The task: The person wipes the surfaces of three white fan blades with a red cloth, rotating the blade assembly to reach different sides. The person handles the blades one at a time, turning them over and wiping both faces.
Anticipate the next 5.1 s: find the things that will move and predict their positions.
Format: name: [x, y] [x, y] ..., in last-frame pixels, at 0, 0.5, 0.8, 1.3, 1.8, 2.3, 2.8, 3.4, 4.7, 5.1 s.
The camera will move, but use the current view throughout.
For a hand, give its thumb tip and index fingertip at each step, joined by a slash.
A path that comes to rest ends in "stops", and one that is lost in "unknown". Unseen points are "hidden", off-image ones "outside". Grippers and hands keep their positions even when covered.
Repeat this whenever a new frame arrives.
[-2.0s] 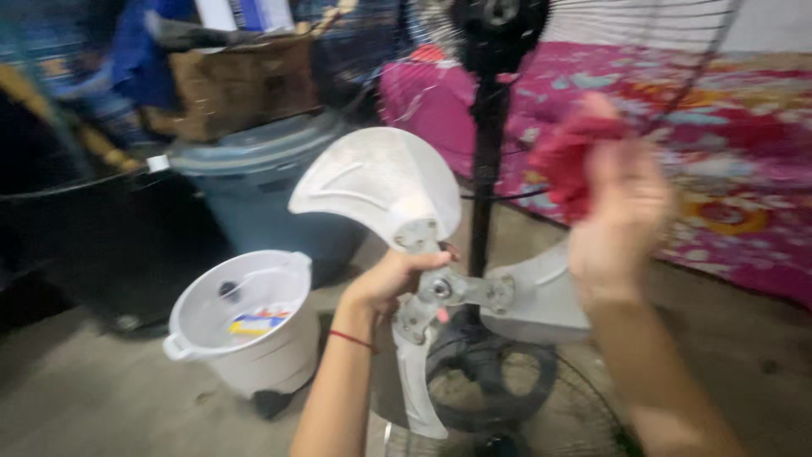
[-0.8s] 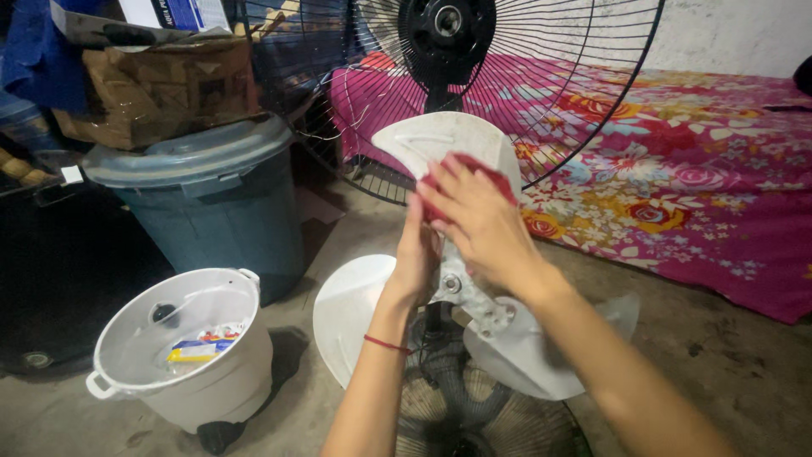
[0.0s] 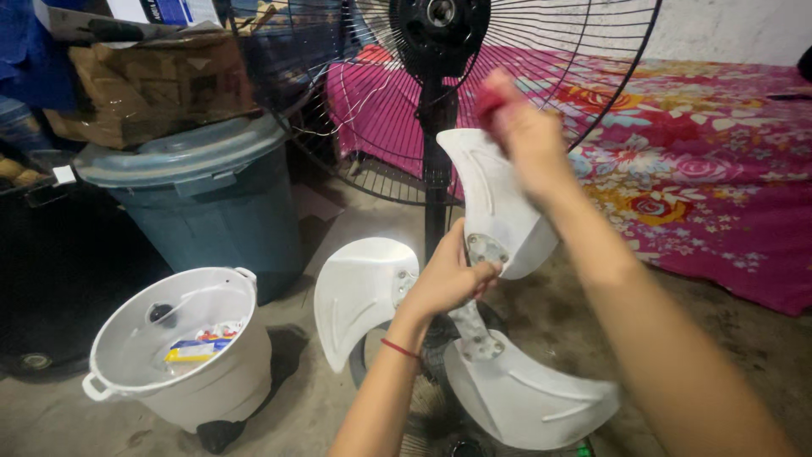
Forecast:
white three-blade fan propeller: [454, 292] [445, 295] [452, 295] [439, 289] [444, 294] [440, 292] [434, 289] [450, 296] [432, 288] [436, 290]
red cloth: [492, 108] [457, 221] [451, 157] [458, 244] [460, 186] [443, 226] [481, 266] [491, 171] [466, 218] [460, 241]
left hand: [499, 266]/[492, 232] [470, 267]/[482, 242] [497, 268]/[492, 238] [464, 262]/[469, 227] [484, 263]/[479, 231] [449, 246]/[460, 214] [468, 237]/[469, 217] [498, 255]/[495, 222] [475, 247]/[461, 222] [476, 255]/[472, 216]
right hand: [501, 108]/[488, 88] [461, 251]/[442, 204] [465, 171]/[452, 123] [477, 262]/[457, 241] [471, 197]/[464, 181] [447, 242]/[442, 222] [497, 265]/[478, 254] [482, 158]/[481, 150] [471, 222]/[459, 204] [469, 247]/[446, 220]

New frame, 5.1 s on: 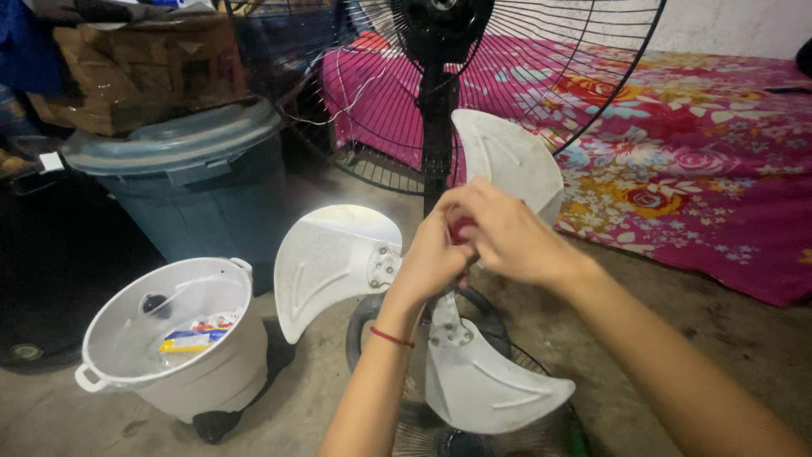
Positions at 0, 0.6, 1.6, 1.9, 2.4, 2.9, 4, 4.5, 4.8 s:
white three-blade fan propeller: [438, 279] [444, 280] [431, 302] [445, 310] [431, 305] [437, 312] [436, 307] [440, 313] [442, 317]
red cloth: [463, 230] [488, 168] [468, 206] [468, 127] [491, 168] [521, 158] [494, 161] [509, 146] [522, 157]
left hand: [478, 244]/[475, 205] [489, 234]/[474, 214] [469, 231]/[450, 177] [497, 242]/[466, 192] [493, 230]/[467, 173] [500, 234]/[471, 180] [502, 240]/[482, 178] [514, 248]/[492, 189] [520, 254]/[502, 196]
right hand: [472, 236]/[449, 208] [481, 176]/[481, 151] [466, 211]/[466, 198] [470, 127]/[475, 120] [481, 175]/[484, 152] [519, 106]/[513, 108] [486, 168]/[481, 148] [504, 161]/[495, 150] [519, 176]/[511, 166]

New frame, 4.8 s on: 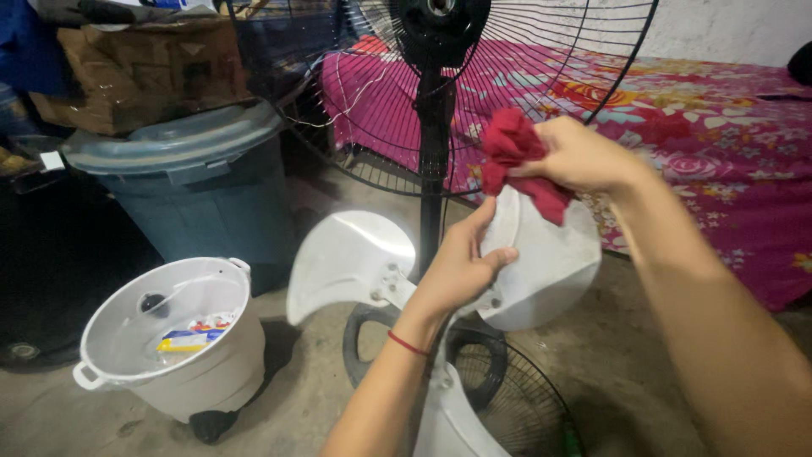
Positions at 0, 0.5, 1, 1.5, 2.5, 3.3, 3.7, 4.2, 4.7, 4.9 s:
white three-blade fan propeller: [438, 315] [416, 302] [411, 297] [424, 293] [430, 311] [430, 306] [449, 286] [457, 306] [443, 303] [451, 303]
red cloth: [516, 157] [606, 139] [520, 144] [524, 146] [473, 225] [454, 220] [466, 177] [447, 161] [453, 150] [412, 205]
left hand: [514, 253]/[497, 196] [478, 233]/[457, 172] [475, 227]/[447, 166] [493, 233]/[471, 170] [452, 250]/[430, 177] [444, 252]/[408, 171] [439, 238]/[433, 187] [361, 201]/[450, 185] [371, 201]/[458, 197] [375, 217]/[425, 199]
right hand: [514, 176]/[506, 167] [609, 144]/[588, 120] [518, 159]/[501, 139] [504, 153]/[504, 155] [478, 258]/[445, 209] [456, 241]/[423, 201] [478, 176]/[466, 140] [458, 154]/[458, 142] [466, 153]/[455, 131] [438, 217]/[416, 198]

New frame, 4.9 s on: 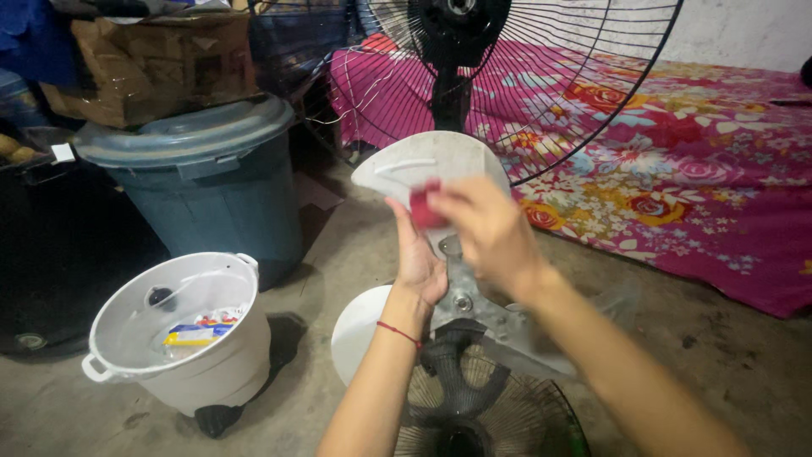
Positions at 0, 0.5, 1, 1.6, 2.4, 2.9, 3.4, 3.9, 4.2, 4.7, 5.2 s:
white three-blade fan propeller: [463, 303] [490, 319] [468, 308] [458, 304] [454, 301] [461, 303] [464, 305] [454, 299] [453, 300] [441, 302] [448, 307]
red cloth: [430, 204] [453, 155] [437, 223] [451, 243] [457, 234] [469, 180] [492, 131] [481, 210] [487, 176] [498, 264] [492, 218]
left hand: [389, 215]/[438, 198] [436, 202]/[523, 207] [401, 203]/[460, 200] [405, 201]/[482, 213] [390, 199]/[441, 180] [392, 195]/[469, 186] [398, 199]/[483, 196] [378, 191]/[458, 175] [371, 197]/[444, 177] [367, 198]/[433, 184] [375, 196]/[451, 186]
right hand: [456, 217]/[435, 198] [478, 167]/[467, 152] [457, 234]/[443, 210] [467, 253]/[453, 233] [469, 245]/[446, 217] [486, 193]/[472, 175] [508, 145]/[498, 126] [500, 211]/[485, 198] [506, 180]/[495, 160] [515, 261]/[500, 245] [480, 215]/[487, 173]

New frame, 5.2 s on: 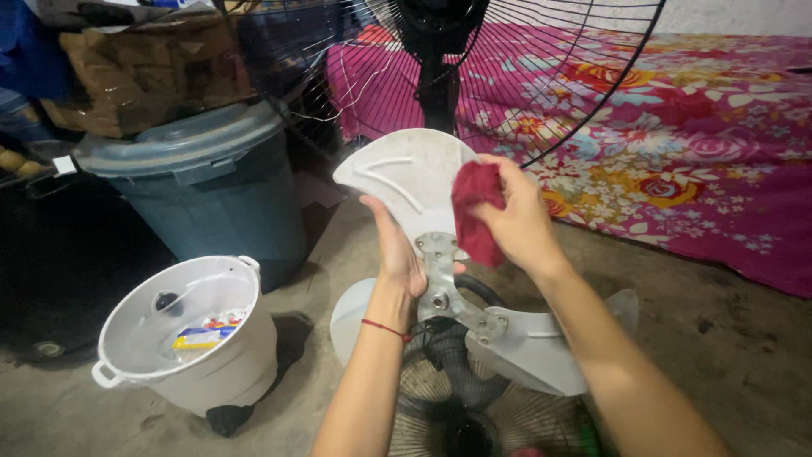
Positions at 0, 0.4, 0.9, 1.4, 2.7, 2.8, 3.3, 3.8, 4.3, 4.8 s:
white three-blade fan propeller: [439, 302] [447, 292] [454, 289] [429, 279] [431, 284] [433, 287] [452, 289] [423, 274] [433, 274] [440, 278]
red cloth: [477, 209] [485, 200] [499, 172] [481, 174] [412, 188] [414, 185] [427, 159] [482, 240] [442, 256] [455, 256]
left hand: [357, 195]/[437, 180] [442, 206]/[453, 207] [460, 200]/[461, 202] [432, 193]/[435, 197] [448, 231]/[429, 178] [452, 236]/[424, 179] [404, 198]/[462, 178] [365, 198]/[424, 200] [361, 197]/[427, 194] [384, 202]/[443, 209]
right hand: [465, 208]/[469, 164] [472, 194]/[469, 158] [495, 146]/[492, 144] [471, 165]/[476, 141] [405, 217]/[396, 159] [413, 215]/[394, 170] [426, 171]/[418, 126] [486, 208]/[478, 174] [420, 225]/[402, 213] [425, 231]/[415, 214]

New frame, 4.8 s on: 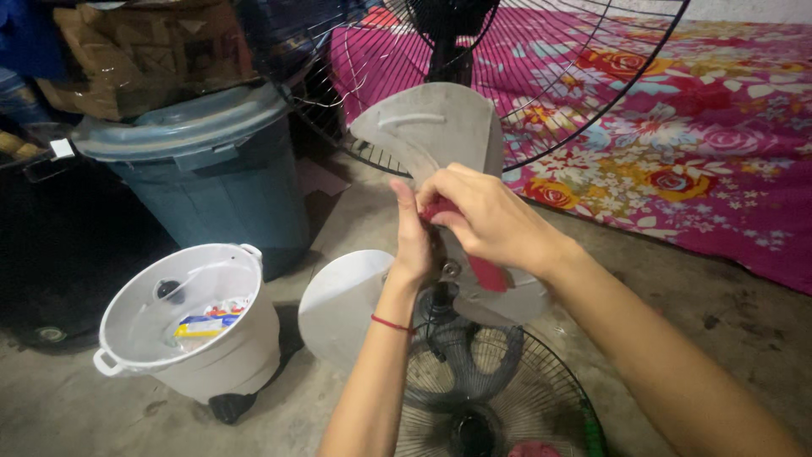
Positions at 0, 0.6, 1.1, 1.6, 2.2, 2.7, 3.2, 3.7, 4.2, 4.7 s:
white three-blade fan propeller: [450, 269] [439, 254] [451, 256] [466, 272] [468, 269] [458, 264] [435, 267] [449, 278] [459, 307] [454, 302]
red cloth: [469, 248] [484, 263] [474, 219] [441, 231] [447, 226] [470, 244] [596, 197] [583, 183] [536, 185] [471, 123]
left hand: [395, 190]/[455, 198] [371, 175]/[431, 164] [376, 165]/[444, 155] [412, 174]/[471, 196] [414, 177]/[464, 198] [406, 179]/[447, 198] [358, 210]/[399, 195] [376, 216]/[405, 259] [441, 190]/[468, 192] [422, 172]/[507, 204]
right hand: [438, 221]/[429, 202] [470, 220]/[468, 209] [469, 190]/[471, 173] [453, 226]/[439, 213] [464, 215]/[453, 208] [471, 233]/[467, 225] [603, 179]/[623, 159] [565, 197]/[577, 159] [535, 198]/[529, 161] [483, 156]/[468, 105]

